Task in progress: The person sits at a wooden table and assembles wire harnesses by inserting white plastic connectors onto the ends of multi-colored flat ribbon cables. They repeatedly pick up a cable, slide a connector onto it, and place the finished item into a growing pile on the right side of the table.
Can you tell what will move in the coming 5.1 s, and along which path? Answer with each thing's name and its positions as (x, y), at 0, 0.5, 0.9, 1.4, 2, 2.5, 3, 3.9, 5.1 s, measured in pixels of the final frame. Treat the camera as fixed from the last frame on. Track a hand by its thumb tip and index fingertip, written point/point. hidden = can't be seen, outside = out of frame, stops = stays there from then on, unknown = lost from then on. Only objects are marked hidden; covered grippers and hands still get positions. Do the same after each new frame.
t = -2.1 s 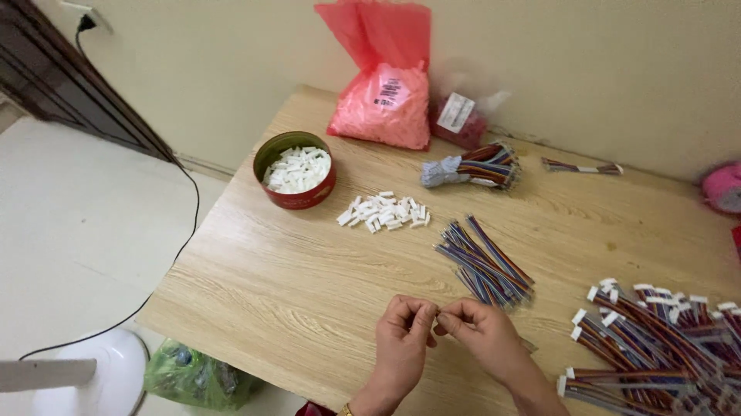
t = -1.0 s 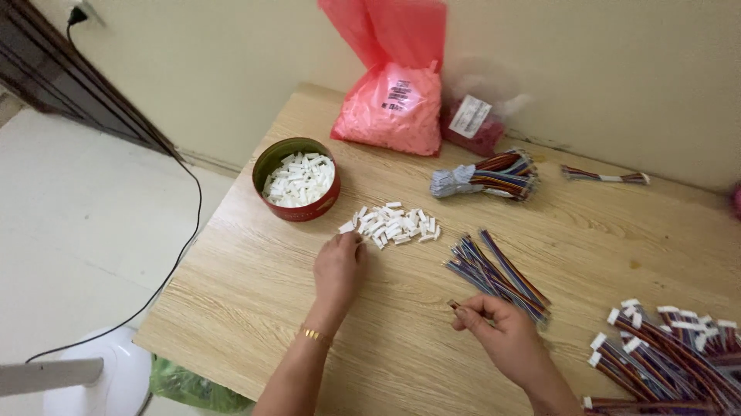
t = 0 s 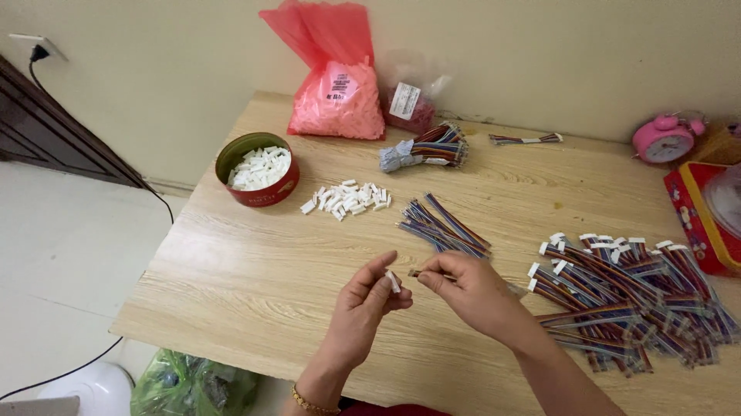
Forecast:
multicolored ribbon cable: (465, 283) (482, 335) (493, 355) (492, 355) (484, 342) (472, 328) (466, 322) (428, 303) (393, 277)
white plastic connector: (393, 282) (410, 315) (416, 335) (412, 338) (413, 328) (409, 318) (405, 316) (368, 295) hidden
left hand: (386, 278)/(395, 256) (402, 311)/(414, 295) (409, 332)/(422, 313) (407, 335)/(418, 319) (408, 328)/(419, 312) (406, 317)/(416, 305) (404, 315)/(414, 304) (362, 292)/(371, 279) (416, 285)/(425, 289)
right hand: (424, 276)/(425, 279) (433, 331)/(435, 335) (437, 353)/(442, 355) (433, 357)/(440, 358) (429, 344)/(437, 342) (424, 327)/(431, 335) (419, 326)/(427, 332) (461, 308)/(458, 303) (430, 295)/(423, 297)

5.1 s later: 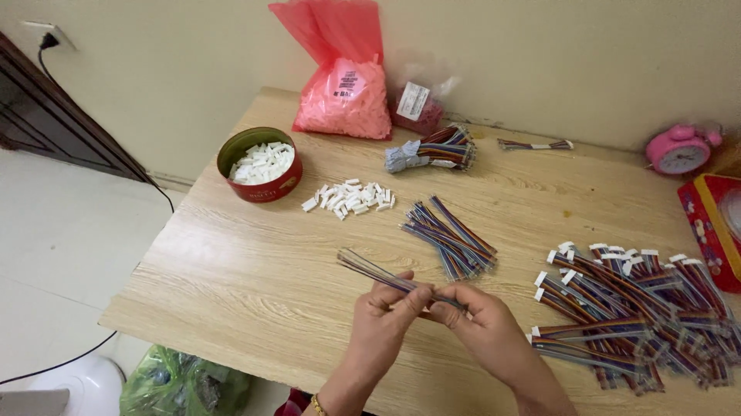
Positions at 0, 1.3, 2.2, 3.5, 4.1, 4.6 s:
multicolored ribbon cable: (399, 284) (434, 314) (439, 327) (441, 341) (447, 339) (446, 337)
left hand: (425, 294)/(433, 298) (401, 290)/(411, 301) (415, 292)/(422, 294) (410, 300)/(420, 303) (412, 299)/(420, 303) (400, 296)/(400, 286)
right hand: (438, 305)/(431, 307) (476, 312)/(471, 322) (435, 314)/(436, 317) (430, 315)/(429, 321) (428, 315)/(421, 318) (431, 314)/(432, 320)

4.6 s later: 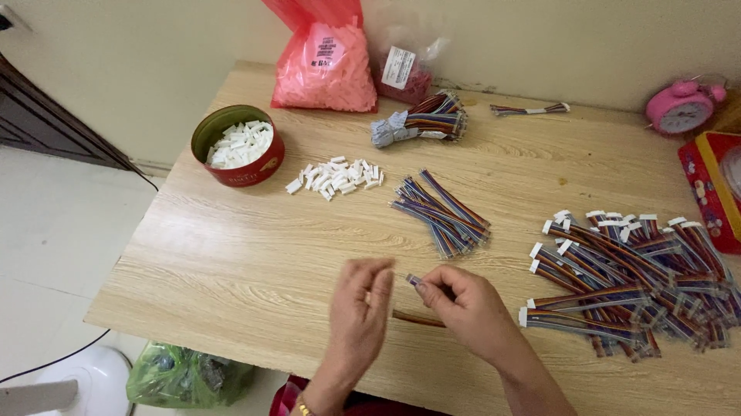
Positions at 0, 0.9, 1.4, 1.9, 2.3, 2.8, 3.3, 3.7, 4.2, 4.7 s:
left hand: (388, 273)/(389, 263) (389, 292)/(396, 300) (389, 293)/(400, 300) (389, 292)/(402, 299) (389, 292)/(400, 299) (388, 291)/(398, 300) (390, 292)/(403, 305) (388, 291)/(400, 303) (393, 292)/(403, 305) (395, 298)/(407, 302)
right hand: (422, 289)/(423, 295) (416, 300)/(420, 307) (416, 307)/(426, 314) stops

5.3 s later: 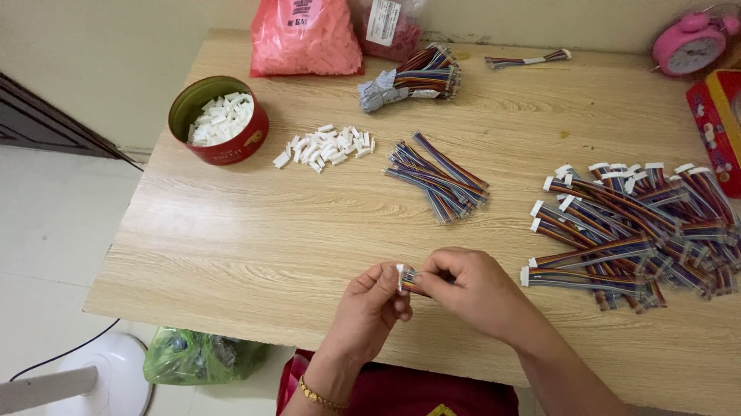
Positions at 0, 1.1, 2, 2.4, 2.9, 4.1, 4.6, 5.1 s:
multicolored ribbon cable: (449, 285) (450, 283) (451, 285) (450, 287) (446, 315) (471, 327) (462, 300) (454, 283)
white plastic connector: (399, 277) (396, 276) (399, 278) (396, 281) (393, 299) (411, 299) (413, 281) (407, 269)
left hand: (388, 267)/(404, 276) (392, 271)/(405, 279) (388, 267)/(403, 278) (384, 272)/(402, 279) (387, 296)/(401, 300) (407, 301)/(420, 299) (410, 282)/(422, 278) (407, 272)/(416, 273)
right hand: (422, 279)/(429, 286) (418, 276)/(427, 279) (415, 277)/(426, 284) (413, 280)/(423, 285) (412, 307)/(421, 307) (424, 318)/(435, 317) (429, 290)/(435, 291) (417, 275)/(426, 276)

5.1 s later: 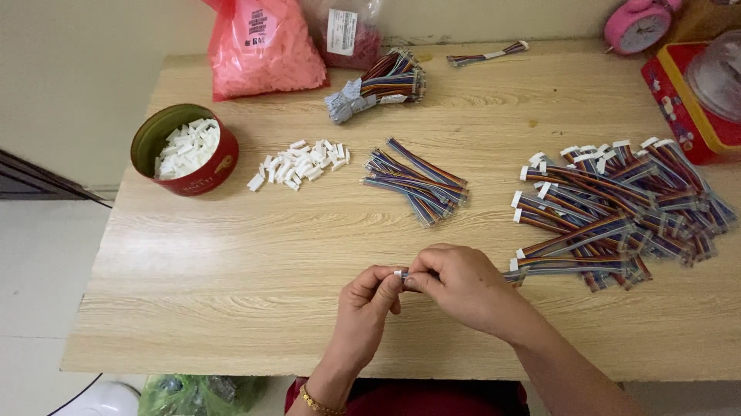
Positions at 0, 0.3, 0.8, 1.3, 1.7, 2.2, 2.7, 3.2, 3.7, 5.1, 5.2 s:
multicolored ribbon cable: (446, 283) (433, 275) (420, 274) (429, 280) (440, 273) (591, 194) hidden hidden hidden hidden hidden
white plastic connector: (398, 275) (386, 269) (382, 265) (389, 266) (399, 262) (549, 185) hidden hidden hidden hidden hidden
multicolored ribbon cable: hidden hidden hidden hidden hidden hidden (427, 170) (381, 237) (414, 236) (384, 235) (378, 235)
pile of ribbon cables with white connectors: (618, 213) (618, 213) (618, 213) (618, 213) (618, 213) (618, 213) (618, 213) (618, 213) (626, 216) (586, 188) (586, 188)
left hand: (399, 278)/(408, 278) (380, 267)/(395, 268) (379, 267)/(390, 265) (384, 265)/(397, 264) (398, 266)/(407, 264) (381, 251)/(392, 243) (401, 274)/(409, 267) (407, 255)/(411, 243) (423, 272)/(429, 258) (402, 253)/(414, 254) (400, 250)/(413, 252)
right hand: (409, 279)/(418, 280) (397, 278)/(404, 277) (389, 272)/(397, 273) (398, 269)/(401, 275) (409, 263)/(414, 267) (541, 191)/(550, 176) (458, 197)/(462, 188) (434, 271)/(440, 260) (513, 251)/(530, 207) (426, 268)/(423, 275) (426, 268)/(422, 273)

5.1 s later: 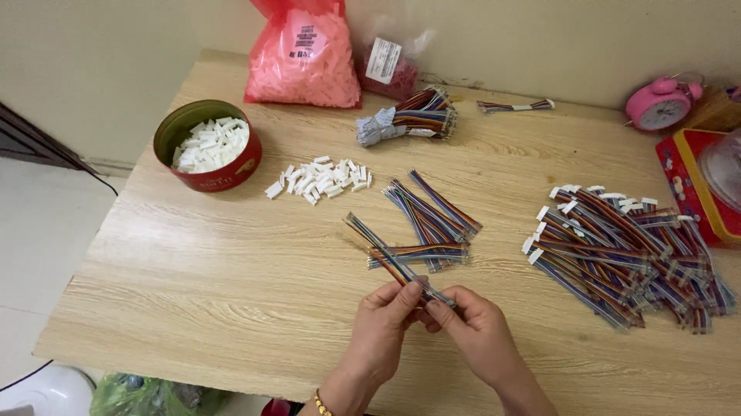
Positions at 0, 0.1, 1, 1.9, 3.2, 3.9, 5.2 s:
multicolored ribbon cable: (396, 265) (391, 264) (419, 290) (439, 291) (460, 306) (454, 304) (449, 304)
left hand: (414, 286)/(426, 288) (414, 283)/(427, 287) (373, 263)/(382, 271) (413, 280)/(421, 274) (409, 285)/(414, 286) (407, 283)/(414, 286) (404, 281)/(414, 282)
right hand: (434, 304)/(429, 310) (434, 304)/(428, 309) (460, 305)/(457, 291) (422, 290)/(409, 284) (425, 296)/(427, 296) (427, 296)/(421, 303) (421, 296)/(411, 293)

